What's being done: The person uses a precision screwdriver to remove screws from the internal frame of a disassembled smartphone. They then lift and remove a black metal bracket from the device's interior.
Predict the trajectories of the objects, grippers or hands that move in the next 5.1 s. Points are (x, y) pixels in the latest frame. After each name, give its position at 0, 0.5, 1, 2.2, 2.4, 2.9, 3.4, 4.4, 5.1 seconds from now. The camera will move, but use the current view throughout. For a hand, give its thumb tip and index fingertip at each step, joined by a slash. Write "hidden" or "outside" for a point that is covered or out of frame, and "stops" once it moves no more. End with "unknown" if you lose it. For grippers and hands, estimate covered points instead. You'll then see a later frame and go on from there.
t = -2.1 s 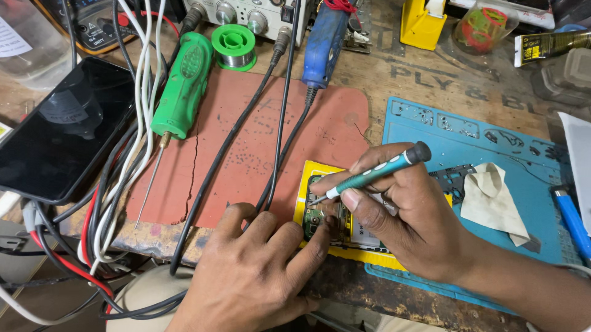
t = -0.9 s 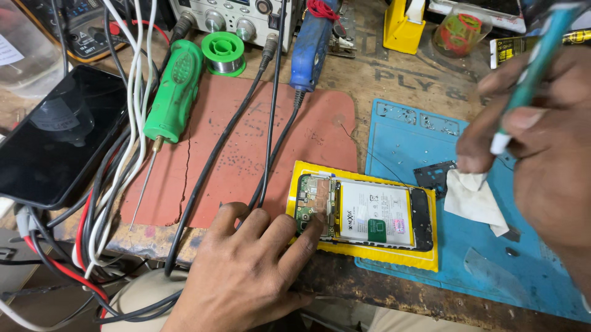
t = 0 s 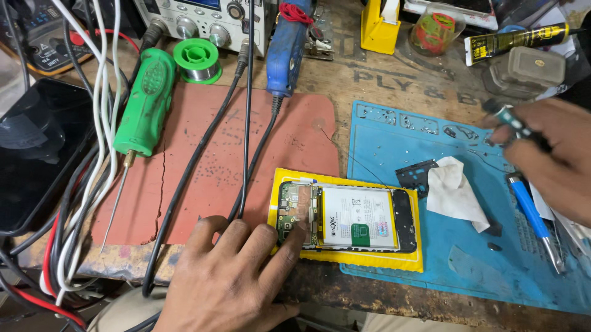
green precision screwdriver: (519, 127) (473, 149) (394, 155) (423, 185) (427, 198) (440, 263) (444, 225) (427, 254) (430, 251)
disassembled smartphone: (346, 217) (344, 217) (347, 217) (335, 221) (331, 222) (326, 231) stops
yellow padded packet: (346, 219) (346, 219) (346, 219) (337, 224) (333, 226) stops
left hand: (288, 312)/(295, 227) (289, 311)/(291, 228) (293, 312)/(294, 228) (359, 288)/(370, 246) (370, 287)/(377, 250) (367, 273)/(380, 244) (378, 269)/(382, 219) (374, 262)/(378, 220) (374, 264)/(383, 221)
right hand: (503, 143)/(492, 132) (442, 163)/(449, 146) (359, 176)/(365, 180) (392, 215)/(395, 200) (392, 222)/(394, 203) (441, 262)/(398, 227) (433, 237)/(400, 204) (436, 262)/(389, 214) (441, 263)/(397, 216)

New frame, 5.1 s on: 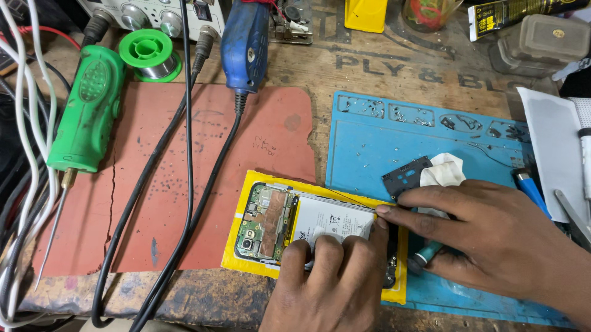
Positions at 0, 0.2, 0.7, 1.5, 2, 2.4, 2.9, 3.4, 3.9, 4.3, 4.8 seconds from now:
green precision screwdriver: (429, 250) (429, 248) (425, 250) (422, 244) (358, 229) (362, 234) (359, 232) (354, 224) (352, 222) (348, 224) (341, 226)
yellow padded packet: (316, 237) (316, 237) (316, 237) (316, 237) (322, 233) (327, 234) stops
left hand: (364, 270)/(373, 223) (362, 272)/(372, 215) (399, 310)/(339, 206) (342, 280)/(297, 193) (339, 278)/(300, 184) (317, 289)/(253, 158) (311, 287)/(264, 181) (264, 219)/(262, 188) (271, 211)/(266, 189) (270, 208)/(265, 193) (260, 214)/(255, 179)
right hand: (441, 262)/(393, 212) (440, 260)/(400, 215) (435, 264)/(384, 211) (427, 262)/(384, 210) (351, 269)/(334, 199) (362, 273)/(331, 198) (362, 275)/(316, 198) (358, 273)/(309, 186) (357, 273)/(305, 182) (356, 272)/(304, 186) (350, 272)/(299, 190)

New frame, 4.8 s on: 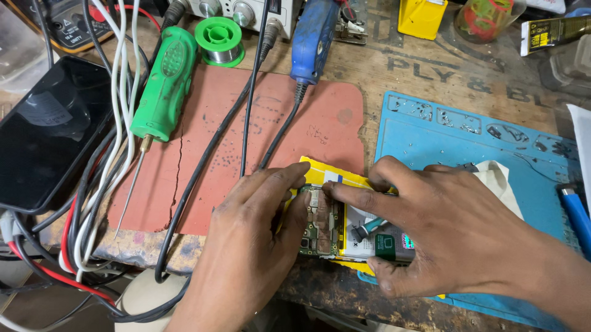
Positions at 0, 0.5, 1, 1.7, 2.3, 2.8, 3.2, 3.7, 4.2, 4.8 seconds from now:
green precision screwdriver: (375, 224) (376, 240) (376, 239) (368, 238) (369, 238) (364, 236) (362, 233) stops
disassembled smartphone: (355, 225) (370, 232) (370, 232) (366, 231) (367, 231) (364, 229) (366, 226) stops
left hand: (303, 202)/(301, 168) (299, 241)/(307, 200) (306, 253)/(313, 201) (302, 246)/(307, 202) (298, 243)/(304, 200) (303, 245)/(303, 199) (301, 202)/(296, 188) (304, 197)/(297, 188) stops
right hand: (380, 270)/(336, 186) (375, 304)/(348, 207) (372, 300)/(345, 203) (365, 293)/(334, 200) (371, 290)/(337, 199) (358, 289)/(332, 199) (355, 284)/(322, 199) stops

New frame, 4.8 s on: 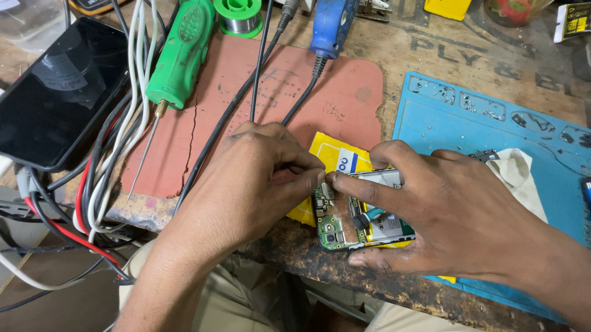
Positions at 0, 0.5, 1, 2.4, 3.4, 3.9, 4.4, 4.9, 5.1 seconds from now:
green precision screwdriver: (374, 213) (373, 213) (373, 214) (439, 131) (430, 119) stops
disassembled smartphone: (379, 208) (379, 209) (379, 209) (390, 206) (355, 218) (348, 246) stops
left hand: (321, 179)/(312, 168) (323, 174)/(308, 166) (316, 178)/(311, 169) (323, 259)/(320, 166) (370, 247)/(353, 165) (347, 281)/(336, 199) (349, 286)/(333, 200) stops
right hand: (362, 265)/(333, 180) (366, 260)/(340, 179) (368, 261)/(337, 179) (437, 154)/(425, 116) (405, 171)/(367, 161) (418, 180)/(385, 171) (420, 187)/(391, 182) (418, 188)/(392, 189) (418, 185)/(391, 189)

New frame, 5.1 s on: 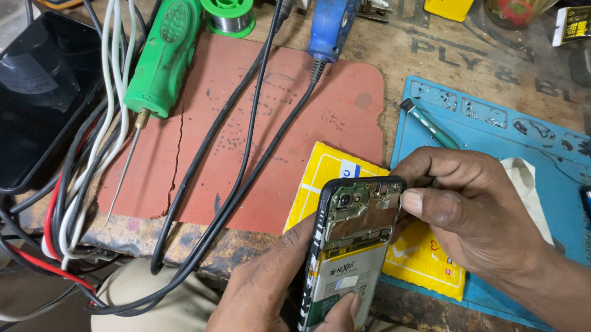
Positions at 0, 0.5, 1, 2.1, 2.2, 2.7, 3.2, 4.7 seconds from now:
disassembled smartphone: (349, 261) (355, 279) (379, 292) (368, 285) (369, 284) (351, 268) (353, 273) (358, 274)
left hand: (347, 301)/(328, 213) (351, 308)/(337, 220) (335, 305)/(355, 253) (319, 283)/(345, 238) (319, 278)/(343, 233) (340, 314)/(343, 210) (348, 314)/(340, 217) unknown
right hand: (418, 194)/(388, 196) (437, 221)/(408, 201) (461, 268)/(438, 238) (460, 252)/(436, 230) (457, 248)/(436, 227) (446, 211)/(399, 198) (433, 236)/(402, 201) (435, 226)/(416, 206)

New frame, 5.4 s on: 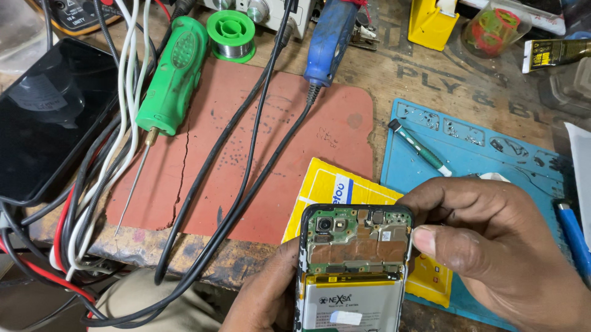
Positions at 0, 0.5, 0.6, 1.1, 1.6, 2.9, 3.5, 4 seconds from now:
disassembled smartphone: (353, 286) (360, 291) (360, 293) (358, 288) (348, 279) (385, 206) (378, 219) (378, 231)
right hand: (431, 234)/(404, 223) (433, 232)/(411, 225) (434, 232)/(412, 225) (447, 234)/(412, 219) (453, 240)/(412, 210) (428, 220)/(432, 191) (435, 214)/(428, 165) (369, 281)/(351, 218)

